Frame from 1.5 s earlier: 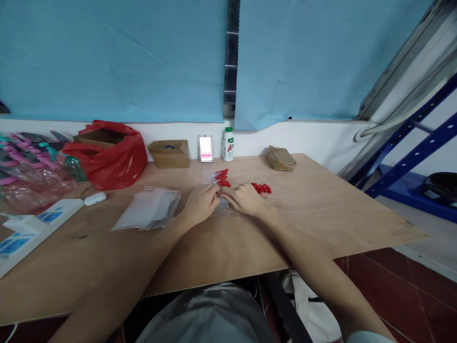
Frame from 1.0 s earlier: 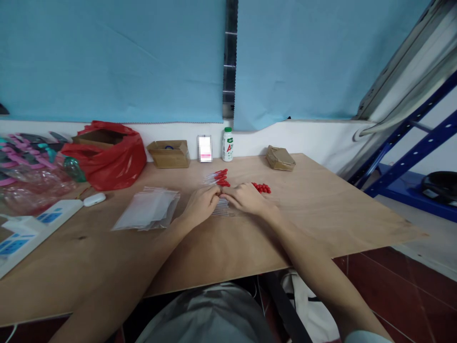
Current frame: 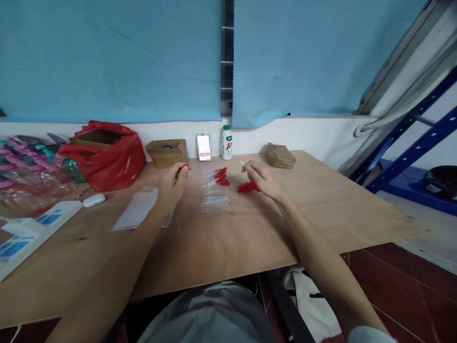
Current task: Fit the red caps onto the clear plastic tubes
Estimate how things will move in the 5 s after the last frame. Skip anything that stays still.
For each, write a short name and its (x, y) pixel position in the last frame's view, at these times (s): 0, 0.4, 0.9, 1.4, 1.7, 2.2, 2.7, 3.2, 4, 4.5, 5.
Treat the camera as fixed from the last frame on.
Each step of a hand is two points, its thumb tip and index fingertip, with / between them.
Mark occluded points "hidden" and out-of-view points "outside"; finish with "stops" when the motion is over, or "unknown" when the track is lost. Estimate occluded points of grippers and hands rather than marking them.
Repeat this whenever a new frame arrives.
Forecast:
red rubber cap: (186, 168) (198, 178) (196, 188) (208, 184) (216, 189) (246, 172) (236, 187) hidden hidden hidden hidden
clear plastic tube: (243, 165) (225, 182) (218, 191) hidden hidden hidden hidden hidden hidden hidden hidden
left hand: (187, 168)/(191, 170) (202, 179)/(200, 178) (203, 182)/(203, 191) (212, 184)/(213, 184) (212, 183)/(217, 188) (199, 180)/(202, 188) (193, 182)/(193, 192) (196, 185)/(196, 192) (201, 184)/(205, 190) (199, 186)/(206, 186) (208, 187)/(211, 186)
right hand: (247, 167)/(243, 175) (227, 183)/(226, 183) (218, 191)/(221, 193) (214, 193)/(214, 181) (216, 193)/(216, 189) (244, 174)/(242, 168) (236, 187)/(236, 184) (233, 186)/(233, 183) (226, 176)/(222, 176) (225, 175)/(220, 172) (216, 184)/(214, 180)

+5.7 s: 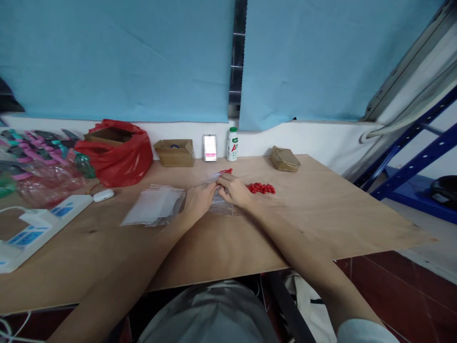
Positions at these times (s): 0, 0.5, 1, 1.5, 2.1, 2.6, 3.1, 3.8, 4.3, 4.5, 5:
red rubber cap: (218, 186) (220, 183) (222, 181) (229, 171) (217, 198) (220, 194) stops
clear plastic tube: (215, 188) (215, 185) (216, 183) (219, 176) (218, 186) (223, 189) (222, 189) (232, 183) (227, 186) stops
left hand: (216, 188)/(218, 189) (216, 187)/(214, 187) (218, 186)/(219, 192) (216, 183)/(217, 182) (217, 190)/(219, 191) (219, 195)/(224, 199) (218, 195)/(226, 196) (223, 190)/(228, 200) (221, 192)/(221, 200) stops
right hand: (222, 186)/(218, 190) (221, 184)/(219, 185) (221, 178)/(227, 186) (233, 167)/(232, 173) (219, 178)/(227, 188) (216, 181)/(223, 197) (215, 182)/(223, 198) (222, 179)/(232, 193) (219, 180)/(226, 196) (217, 183)/(222, 199) (216, 184)/(221, 200)

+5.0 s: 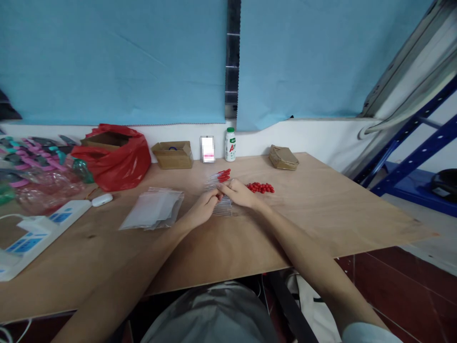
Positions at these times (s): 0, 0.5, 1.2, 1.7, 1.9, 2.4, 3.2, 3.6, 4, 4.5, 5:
left hand: (216, 198)/(218, 202) (221, 192)/(224, 202) (215, 195)/(216, 199) (219, 194)/(222, 199) (220, 191)/(220, 202) (220, 197)/(221, 205) (215, 196)/(217, 201) (216, 198)/(216, 203) (218, 197)/(217, 201) (224, 192)/(223, 204) (221, 188)/(220, 200)
right hand: (214, 185)/(219, 201) (221, 180)/(235, 192) (217, 184)/(219, 197) (224, 181)/(234, 191) (225, 180)/(237, 189) (219, 182)/(231, 193) (217, 181)/(232, 193) (217, 185)/(224, 199) (217, 186)/(222, 201) (228, 176)/(242, 186) (230, 170)/(242, 184)

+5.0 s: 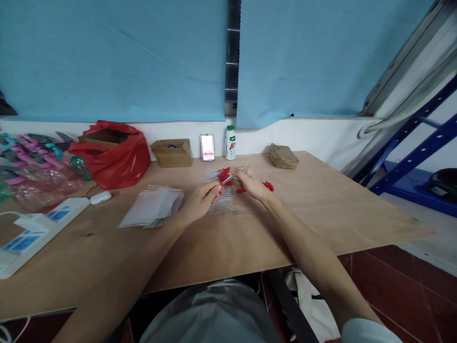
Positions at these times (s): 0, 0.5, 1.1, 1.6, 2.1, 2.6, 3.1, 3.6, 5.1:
red rubber cap: (218, 189) (204, 186) (196, 187) (203, 188) (213, 189) (235, 173) (239, 184) hidden hidden
clear plastic tube: (228, 179) (226, 170) (216, 186) (217, 190) hidden hidden hidden hidden hidden
left hand: (220, 186)/(219, 198) (211, 184)/(209, 193) (205, 182)/(198, 195) (212, 186)/(212, 191) (212, 183)/(215, 187) (204, 183)/(209, 191) (208, 185)/(213, 193) (205, 190)/(212, 193) (203, 185)/(207, 190)
right hand: (230, 168)/(242, 182) (240, 164)/(230, 166) (221, 189)/(216, 187) (221, 192)/(216, 191) (211, 193)/(207, 181) (231, 177)/(231, 173) (234, 180)/(237, 182) (231, 180)/(232, 179) (229, 174)/(226, 171)

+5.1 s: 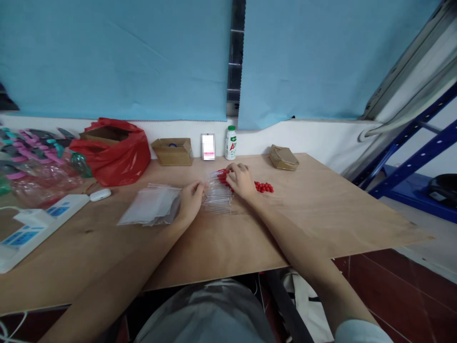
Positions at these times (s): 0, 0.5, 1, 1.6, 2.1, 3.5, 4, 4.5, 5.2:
red rubber cap: (225, 174) (217, 181) (211, 185) (210, 185) (210, 181) (215, 183) (215, 191) stops
clear plastic tube: (215, 179) (209, 184) (218, 186) (219, 186) (220, 183) (223, 184) (222, 191) stops
left hand: (203, 184)/(207, 189) (205, 188)/(211, 188) (211, 186)/(210, 195) (204, 182)/(202, 195) (200, 177)/(198, 192) (211, 182)/(209, 192) (212, 193)/(214, 194) (212, 192)/(217, 195) (211, 190)/(216, 189)
right hand: (229, 174)/(227, 171) (215, 185)/(212, 176) (216, 189)/(212, 181) (216, 189)/(220, 190) (218, 185)/(222, 188) (220, 186)/(223, 187) (218, 191)/(221, 189) (218, 191)/(219, 189) (218, 189)/(222, 187)

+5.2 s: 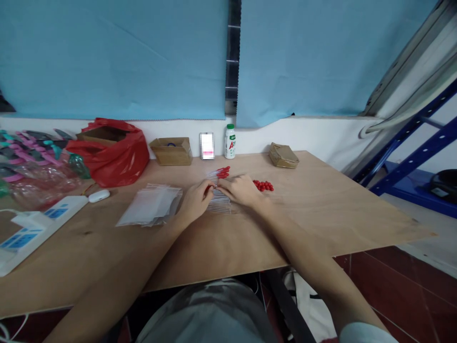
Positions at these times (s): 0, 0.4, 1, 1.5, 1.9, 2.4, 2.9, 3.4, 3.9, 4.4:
red rubber cap: (211, 189) (210, 190) (210, 191) (210, 192) (211, 192) (211, 192) (212, 190) (209, 177) (209, 178) (210, 182)
clear plastic tube: (219, 188) (219, 188) (219, 191) (219, 190) (219, 190) (220, 191) (222, 184) (217, 179) (217, 179) (217, 183)
left hand: (211, 189)/(215, 189) (211, 192)/(215, 191) (210, 193)/(212, 199) (212, 192)/(213, 199) (213, 193)/(215, 199) (213, 193)/(217, 199) (213, 187)/(214, 197) (206, 175)/(206, 188) (207, 178)/(204, 189) (209, 183)/(212, 184)
right hand: (217, 189)/(221, 186) (217, 190)/(222, 189) (216, 193)/(220, 190) (218, 192)/(222, 191) (220, 192)/(219, 192) (218, 194)/(219, 192) (221, 189)/(226, 189) (218, 179)/(222, 188) (221, 180)/(225, 188) (219, 183)/(228, 192)

